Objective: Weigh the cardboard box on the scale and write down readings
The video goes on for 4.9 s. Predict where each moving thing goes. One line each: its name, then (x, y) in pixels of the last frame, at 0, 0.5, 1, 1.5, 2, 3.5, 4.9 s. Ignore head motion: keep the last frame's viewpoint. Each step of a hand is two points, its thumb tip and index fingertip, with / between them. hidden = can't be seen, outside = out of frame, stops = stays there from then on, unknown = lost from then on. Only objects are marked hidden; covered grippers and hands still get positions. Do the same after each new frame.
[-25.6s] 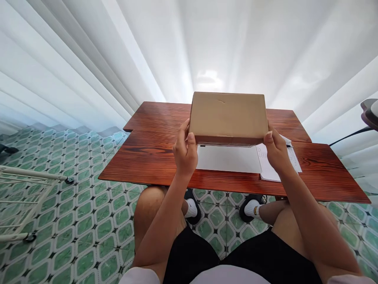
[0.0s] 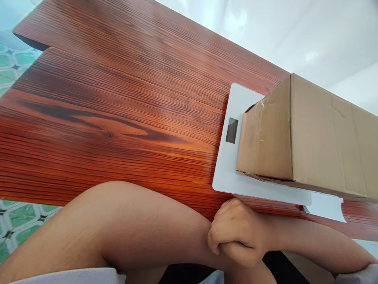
brown cardboard box: (313, 140) (313, 140) (313, 140) (313, 140) (313, 140) (315, 149) (339, 152)
right hand: (228, 240)/(225, 257) (218, 241)/(214, 254) (244, 243)/(235, 250) outside outside outside/(369, 157) outside

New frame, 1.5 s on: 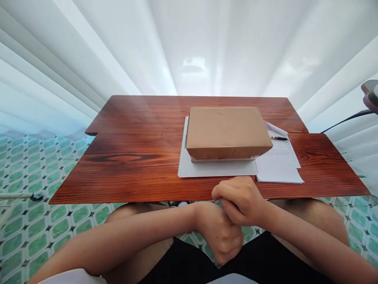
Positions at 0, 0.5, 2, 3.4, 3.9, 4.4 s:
brown cardboard box: (227, 133) (227, 133) (227, 134) (231, 131) (216, 128) (177, 120)
left hand: (236, 235)/(224, 237) (227, 189)/(235, 189) (191, 142)/(187, 127) (192, 146)/(189, 124) (166, 140)/(167, 118) (116, 134)/(125, 116)
right hand: (224, 194)/(218, 204) (286, 148)/(272, 153) (270, 141)/(260, 127) (275, 143)/(263, 130) (258, 139)/(251, 122) (213, 128)/(213, 111)

